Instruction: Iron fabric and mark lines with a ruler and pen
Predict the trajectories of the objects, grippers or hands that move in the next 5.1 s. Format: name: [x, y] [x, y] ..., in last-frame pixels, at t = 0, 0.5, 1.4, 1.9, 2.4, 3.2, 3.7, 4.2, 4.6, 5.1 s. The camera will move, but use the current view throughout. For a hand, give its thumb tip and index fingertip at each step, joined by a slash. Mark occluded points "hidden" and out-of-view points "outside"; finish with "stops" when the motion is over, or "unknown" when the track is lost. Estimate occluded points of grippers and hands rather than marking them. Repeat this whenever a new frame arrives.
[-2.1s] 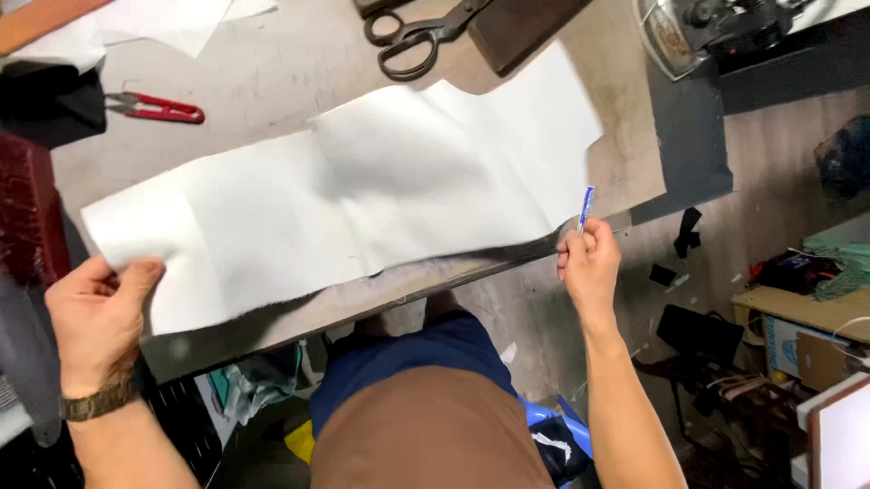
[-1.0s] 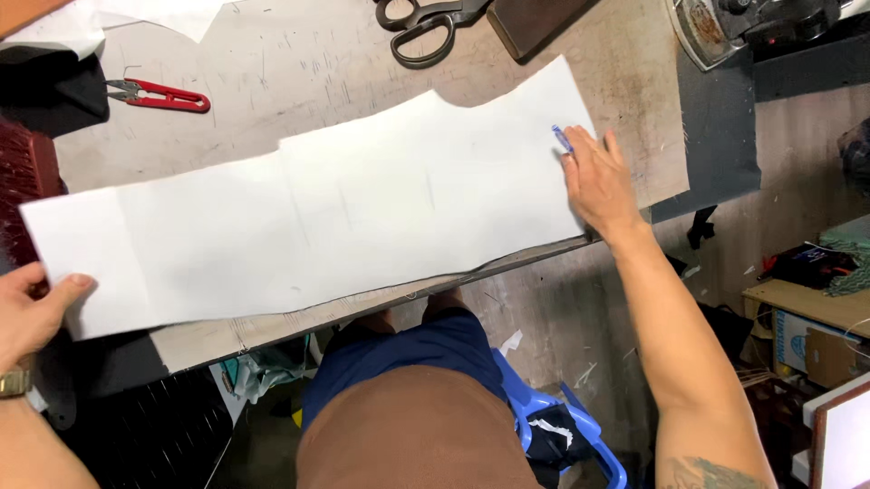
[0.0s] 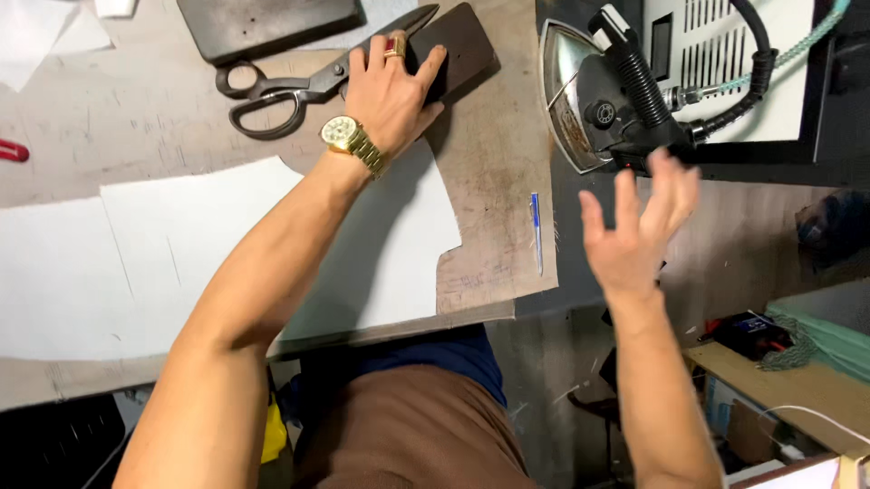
blue ballpoint pen: [537, 234] [537, 234] [537, 234] [537, 234] [537, 234] [587, 237] [355, 317] [324, 284] [280, 280] [293, 278]
dark rectangular metal weight: [451, 57] [324, 255] [221, 251] [217, 251] [298, 240] [377, 217] stops
steam iron with black handle: [614, 98] [605, 98] [405, 206] [432, 193] [428, 201] [455, 195] stops
wooden ruler: hidden hidden hidden hidden hidden hidden hidden hidden outside [82, 286]
left hand: [437, 119]/[435, 60] [319, 281]/[287, 256] [222, 274]/[184, 258] [224, 271]/[188, 256] [330, 272]/[282, 240] [275, 318]/[267, 304] unknown
right hand: [595, 204]/[622, 188] [585, 92]/[610, 51] [344, 188]/[394, 199] [399, 166]/[441, 179] [403, 175]/[433, 188] [560, 250]/[559, 246] [339, 318]/[342, 314] [300, 281]/[296, 269] [253, 285]/[243, 277] [258, 291]/[259, 285]

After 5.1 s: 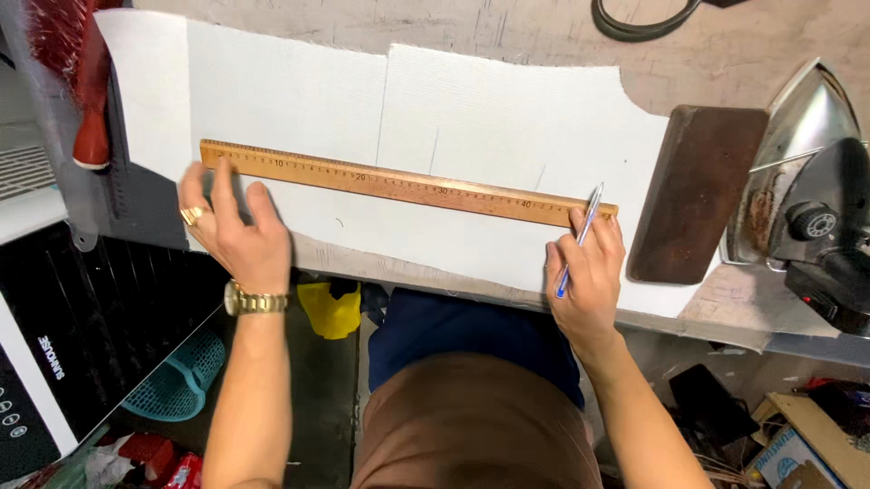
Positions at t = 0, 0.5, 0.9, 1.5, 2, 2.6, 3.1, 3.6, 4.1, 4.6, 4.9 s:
blue ballpoint pen: [580, 239] [575, 235] [573, 230] [573, 230] [573, 231] [576, 251] [450, 169] [412, 157] [410, 160] [392, 149] [490, 163]
wooden ruler: [405, 186] [401, 170] [402, 168] [400, 169] [400, 169] [397, 174] [371, 169] stops
left hand: [272, 184]/[261, 169] [271, 167]/[238, 132] [270, 164]/[236, 129] [267, 162]/[232, 129] [269, 163]/[233, 130] [323, 184]/[309, 162] [432, 206]/[432, 192] [427, 200]/[422, 190] [417, 214]/[427, 190] [423, 204]/[432, 192] [423, 203]/[430, 190]
right hand: [544, 242]/[552, 237] [545, 237]/[554, 243] [545, 232]/[550, 247] [547, 234]/[550, 249] [547, 234]/[549, 248] [546, 248]/[550, 258] [430, 167]/[430, 166] [378, 154]/[380, 149] [381, 170]/[388, 162] [396, 161]/[406, 165] [444, 173]/[450, 175]

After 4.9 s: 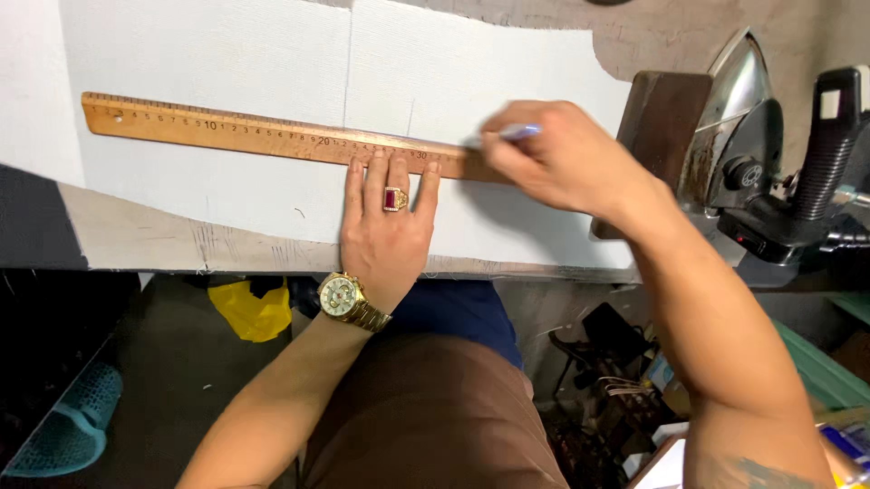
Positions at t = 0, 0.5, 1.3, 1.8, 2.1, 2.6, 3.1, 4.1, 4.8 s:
white fabric piece: [370, 125] [370, 125] [370, 125] [360, 147] [363, 145] [365, 148] [370, 128] stops
blue ballpoint pen: [506, 134] [315, 120] [508, 96] [400, 87] [393, 107] [395, 109] [543, 185] [556, 195] [557, 196]
wooden ruler: [353, 147] [346, 145] [367, 155] [362, 158] [361, 156] [360, 157] [366, 157] [376, 152] [375, 155]
left hand: [423, 183]/[431, 168] [407, 203]/[414, 183] [372, 196]/[358, 157] [367, 192]/[353, 159] [367, 192]/[354, 157] [368, 194]/[356, 157] [368, 193]/[359, 153] [376, 193]/[364, 150] unknown
right hand: [467, 148]/[464, 150] [310, 147]/[296, 125] [463, 99]/[481, 99] [377, 87]/[391, 83] [362, 117]/[383, 109] [365, 114]/[386, 109] [492, 179]/[507, 169] [528, 183]/[535, 185] [528, 183]/[534, 185]

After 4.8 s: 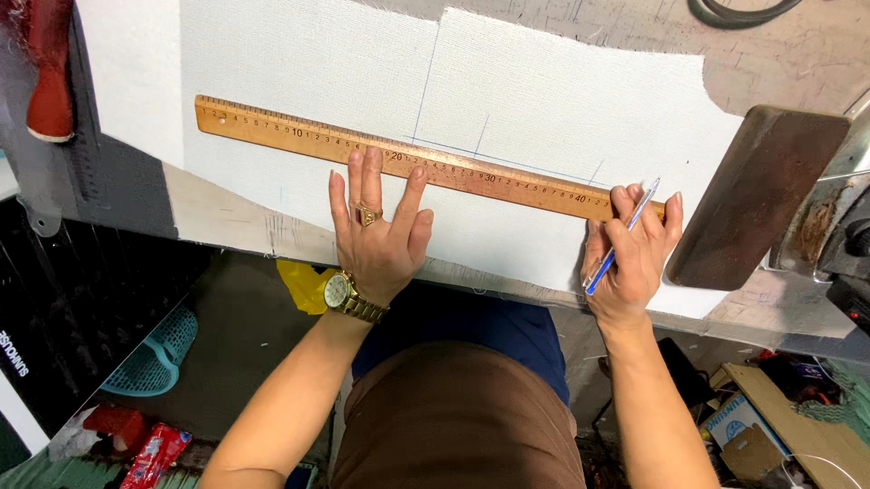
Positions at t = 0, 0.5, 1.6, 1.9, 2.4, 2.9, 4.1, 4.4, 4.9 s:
blue ballpoint pen: [623, 236] [623, 238] [616, 241] [462, 143] [443, 153] [410, 147] [643, 236] stops
wooden ruler: [435, 168] [435, 169] [430, 171] [420, 170] [412, 166] [412, 164] [445, 172] stops
right hand: [592, 217]/[598, 221] [593, 218]/[600, 223] [587, 214]/[589, 211] [441, 144]/[431, 145] [421, 145]/[413, 144] [384, 155]/[397, 158] [620, 234]/[618, 224] stops

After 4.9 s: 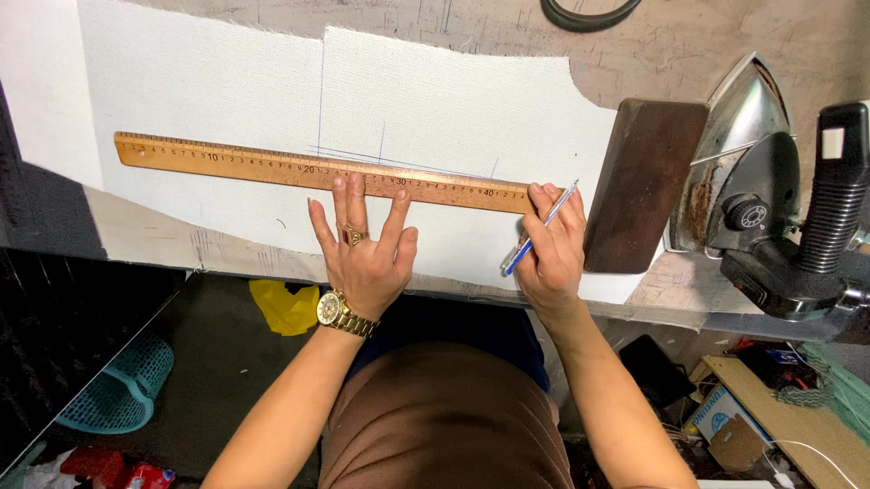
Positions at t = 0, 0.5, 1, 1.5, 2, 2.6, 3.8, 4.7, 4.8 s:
blue ballpoint pen: [540, 227] [542, 227] [543, 228] [543, 227] [543, 227] [443, 172] [522, 169] [464, 210] [464, 210]
steam iron with black handle: [756, 193] [756, 193] [756, 193] [756, 193] [756, 193] [756, 193] [756, 193] [763, 187] [738, 178]
wooden ruler: [349, 177] [350, 176] [351, 176] [352, 176] [352, 175] [347, 176] [347, 174] [266, 115] [266, 115]
right hand: [520, 225]/[518, 218] [520, 225]/[519, 218] [520, 226]/[521, 220] [521, 224]/[520, 219] [524, 222]/[521, 217] [415, 173]/[409, 166] [463, 177]/[472, 178] outside [822, 187]/outside

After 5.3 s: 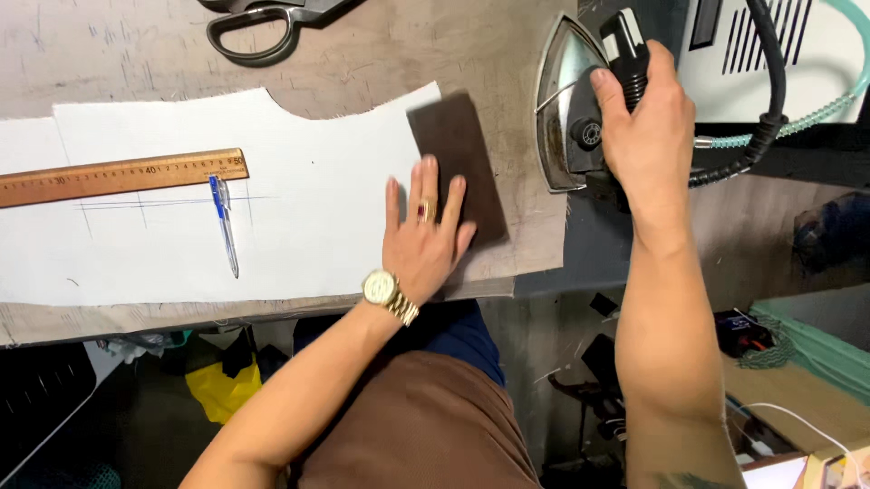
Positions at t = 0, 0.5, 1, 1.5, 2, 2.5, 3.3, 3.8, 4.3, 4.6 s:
blue ballpoint pen: [224, 225] [224, 225] [224, 225] [224, 225] [224, 225] [224, 225] [224, 225] [224, 225] [190, 218] [15, 34]
dark rectangular metal weight: [459, 170] [506, 252] [411, 303] [282, 316] [269, 310] [260, 316] [54, 69] outside stops
steam iron with black handle: [598, 111] [457, 136] [343, 153] [355, 176] [350, 190] [349, 193] [358, 190] [349, 188] stops
wooden ruler: [68, 183] [68, 183] [68, 183] [68, 183] [68, 183] [68, 183] [68, 183] [39, 189] [100, 224] [99, 209]
left hand: [477, 214]/[462, 171] [493, 290]/[504, 271] [404, 351]/[407, 315] [306, 344]/[279, 328] [300, 335]/[263, 321] [295, 341]/[256, 330] [88, 136]/[37, 85] outside [31, 249]/[18, 230] outside
right hand: [597, 70]/[636, 44] [428, 144]/[439, 106] [287, 188]/[322, 156] [322, 227]/[355, 181] [316, 243]/[345, 206] [315, 247]/[343, 205] [328, 240]/[375, 204] [176, 256]/[200, 253] [147, 233]/[167, 234] outside/[34, 99]

